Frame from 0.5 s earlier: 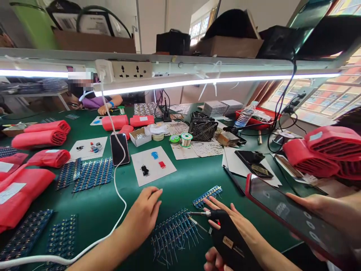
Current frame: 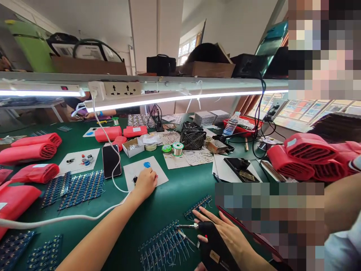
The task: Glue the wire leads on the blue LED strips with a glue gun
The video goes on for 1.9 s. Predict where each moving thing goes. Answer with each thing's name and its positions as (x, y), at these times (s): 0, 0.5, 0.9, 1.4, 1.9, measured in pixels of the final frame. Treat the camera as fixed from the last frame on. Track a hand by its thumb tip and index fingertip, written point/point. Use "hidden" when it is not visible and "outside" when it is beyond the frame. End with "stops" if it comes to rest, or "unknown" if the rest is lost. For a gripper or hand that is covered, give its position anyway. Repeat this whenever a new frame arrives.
black glue gun: (215, 249) (216, 250) (217, 251) (217, 254) (196, 254)
short red wire lead: hidden hidden hidden (153, 176) outside
left hand: (158, 178)/(157, 173) (159, 179)/(157, 173) (160, 180)/(159, 174) (157, 176)/(155, 178) outside/(151, 269)
right hand: (197, 241)/(187, 231) (203, 241)/(185, 229) (198, 239)/(188, 225) (204, 248)/(199, 236) outside/(183, 261)

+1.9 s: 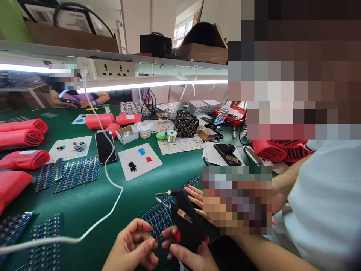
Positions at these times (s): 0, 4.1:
short red wire lead: (155, 239) (132, 234)
left hand: (156, 236)/(149, 232) (124, 238)/(126, 245)

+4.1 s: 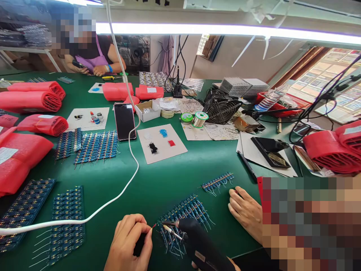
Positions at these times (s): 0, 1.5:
left hand: (146, 229)/(148, 237) (151, 223)/(151, 234)

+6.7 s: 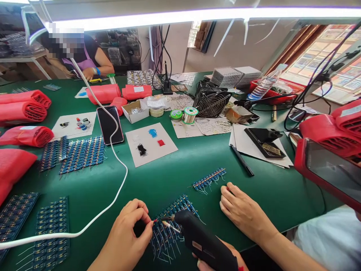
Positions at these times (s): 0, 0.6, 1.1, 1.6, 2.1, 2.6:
right hand: (225, 198)/(220, 211) (225, 199)/(222, 213) (218, 203)/(219, 210) (222, 195)/(218, 205) (227, 199)/(219, 207) (227, 201)/(215, 212)

